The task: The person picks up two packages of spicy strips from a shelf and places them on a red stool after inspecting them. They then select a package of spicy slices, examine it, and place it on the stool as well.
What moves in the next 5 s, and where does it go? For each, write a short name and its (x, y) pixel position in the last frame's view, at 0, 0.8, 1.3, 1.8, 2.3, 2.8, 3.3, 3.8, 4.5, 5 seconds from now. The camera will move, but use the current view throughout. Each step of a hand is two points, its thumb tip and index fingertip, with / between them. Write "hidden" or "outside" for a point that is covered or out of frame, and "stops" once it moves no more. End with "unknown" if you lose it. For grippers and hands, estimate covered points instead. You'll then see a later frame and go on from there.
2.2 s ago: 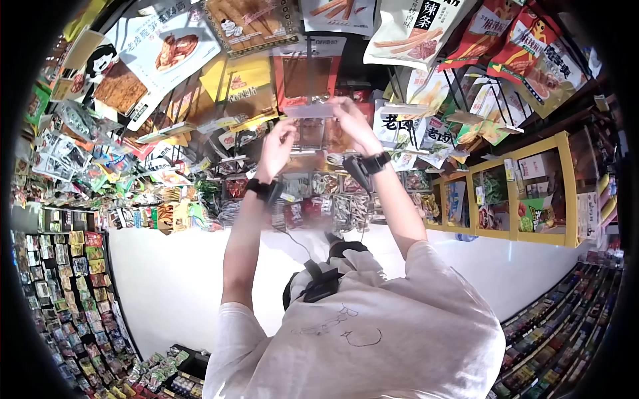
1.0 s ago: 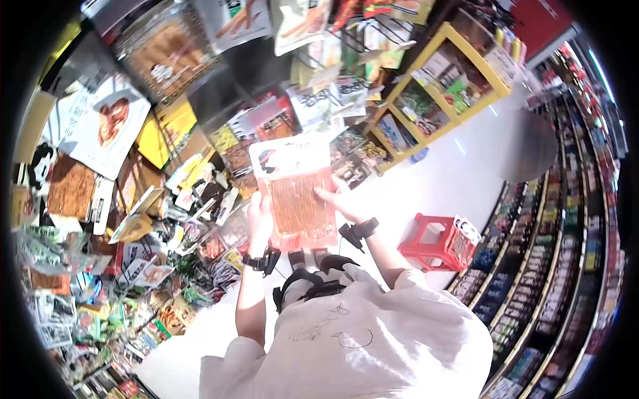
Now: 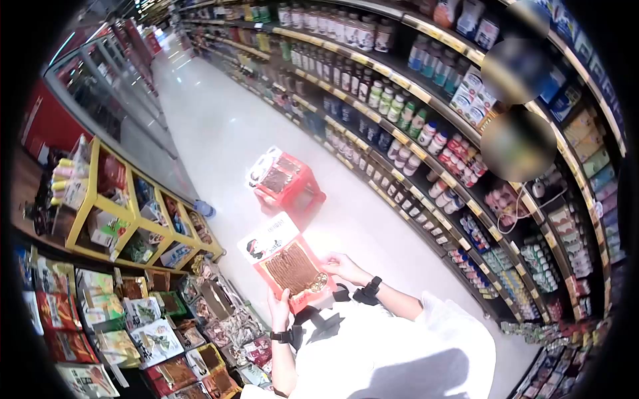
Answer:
red and white spicy strips package: (289, 263) (319, 187) (280, 164) (272, 159) (274, 152) (276, 166) (271, 159) (270, 163) (271, 174) (271, 174)
left hand: (288, 292)/(278, 280) (311, 211)/(311, 204) (285, 186)/(284, 181) (278, 181)/(277, 177) (278, 186)/(277, 183) (278, 192)/(279, 193) (275, 178)/(267, 180) (277, 198)/(278, 198) (354, 245)/(354, 249) (334, 256)/(330, 258)
right hand: (323, 267)/(323, 265) (345, 199)/(346, 195) (318, 179)/(314, 172) (306, 169)/(300, 163) (295, 155)/(291, 154) (295, 166)/(297, 167) (292, 164)/(293, 164) (295, 167)/(299, 169) (297, 195)/(299, 196) (300, 210)/(303, 209)

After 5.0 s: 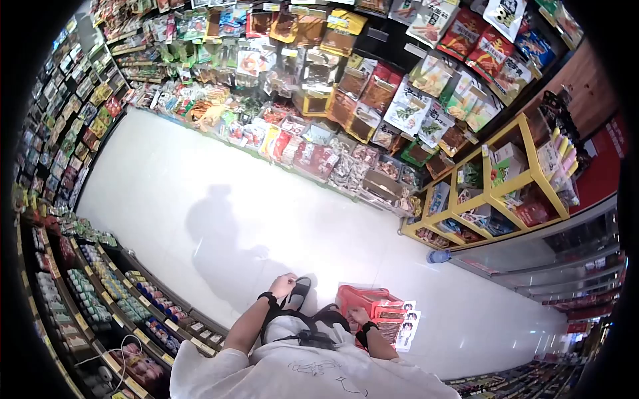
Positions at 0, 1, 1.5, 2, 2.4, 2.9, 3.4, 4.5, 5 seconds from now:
left hand: (294, 282)/(297, 279) (276, 285)/(277, 279) (290, 309)/(302, 298) (293, 265)/(312, 255) (296, 223)/(315, 219) (292, 226)/(315, 231) (291, 258)/(311, 276) (379, 329)/(382, 327) (376, 321)/(377, 321)
right hand: (349, 311)/(346, 313) (347, 299)/(347, 301) (330, 282)/(329, 284) (332, 265)/(330, 266) (330, 248)/(329, 250) (338, 237)/(336, 237) (299, 322)/(298, 321) (382, 349)/(378, 351) (372, 345)/(372, 347)

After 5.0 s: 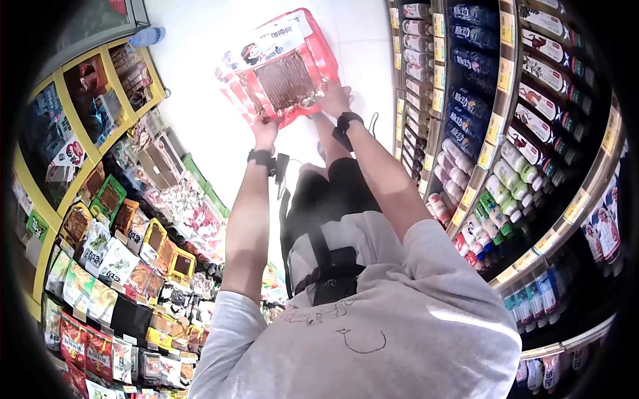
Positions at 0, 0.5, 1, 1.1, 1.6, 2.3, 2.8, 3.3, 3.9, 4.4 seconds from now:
red and white spicy strips package: (283, 76) (281, 116) (280, 239) (285, 248) (271, 298) (218, 311) (186, 316) (168, 330) (158, 332) (158, 335)
left hand: (277, 122)/(275, 114) (275, 161)/(275, 160) (284, 239)/(279, 233) (288, 249)/(283, 245) (296, 290)/(288, 287) (233, 301)/(231, 299) (207, 308)/(203, 306) (183, 322)/(179, 321) (172, 323)/(168, 322) (171, 324)/(167, 323)
right hand: (318, 99)/(322, 90) (326, 142)/(316, 125) (304, 223)/(290, 219) (306, 232)/(294, 230) (284, 282)/(275, 281) (218, 298)/(213, 295) (191, 303)/(188, 301) (169, 321)/(163, 318) (159, 324)/(154, 322) (158, 327)/(153, 325)

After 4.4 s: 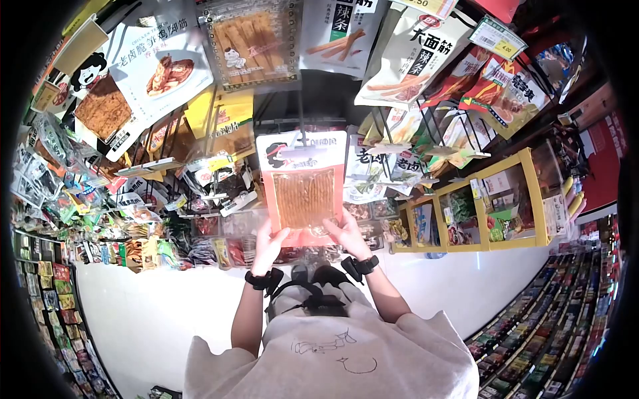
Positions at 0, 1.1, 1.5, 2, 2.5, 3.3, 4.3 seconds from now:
red and white spicy strips package: (304, 190) (291, 114) (288, 110) (293, 107) stops
left hand: (287, 230)/(285, 214) (280, 147)/(255, 131) (297, 148)/(293, 138) (321, 205)/(327, 195) (374, 364)/(379, 357) (405, 381)/(406, 379) (423, 352)/(423, 347)
right hand: (325, 220)/(326, 201) (320, 150)/(329, 130) (355, 236)/(352, 233) (400, 309)/(397, 305) (394, 375)/(392, 371) (393, 398)/(392, 395) (420, 370)/(419, 368)

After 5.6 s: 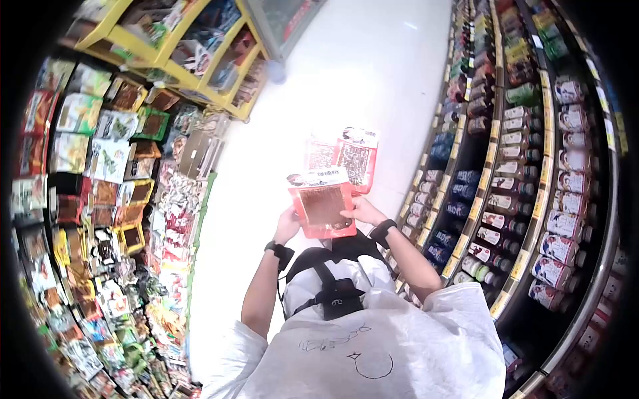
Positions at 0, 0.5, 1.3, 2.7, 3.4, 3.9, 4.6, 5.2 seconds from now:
red and white spicy strips package: (323, 203) (242, 303) (205, 336) (103, 281) (84, 260) (66, 240) stops
left hand: (303, 222)/(305, 205) (250, 317)/(244, 309) (215, 349)/(209, 345) (121, 281)/(119, 277) (94, 270)/(92, 266) (79, 252)/(76, 250) stops
right hand: (342, 212)/(341, 206) (252, 301)/(255, 299) (211, 332)/(206, 324) (104, 292)/(106, 285) (94, 250)/(90, 241) (75, 233)/(72, 225) stops

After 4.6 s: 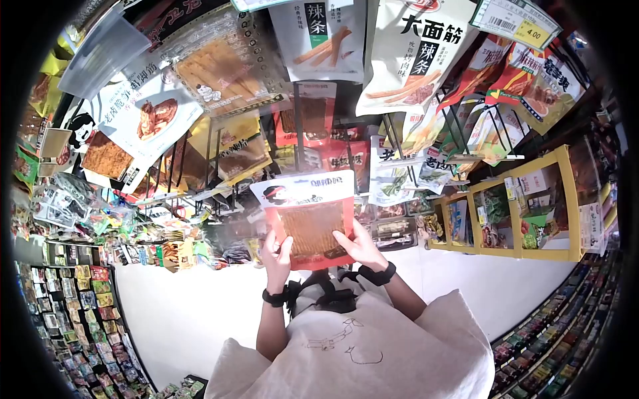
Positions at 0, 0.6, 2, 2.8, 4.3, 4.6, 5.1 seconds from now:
red and white spicy strips package: (310, 220) (309, 213) (311, 131) (301, 121) (306, 128) stops
left hand: (289, 240)/(284, 226) (289, 231)/(281, 212) (285, 136)/(285, 131) (286, 121)/(280, 121) (329, 249)/(334, 242) (355, 349)/(361, 343) outside/(389, 395)
right hand: (335, 235)/(333, 215) (333, 231)/(334, 210) (324, 132)/(327, 122) (315, 120)/(324, 119) (368, 341)/(370, 335) (380, 371)/(382, 365) outside

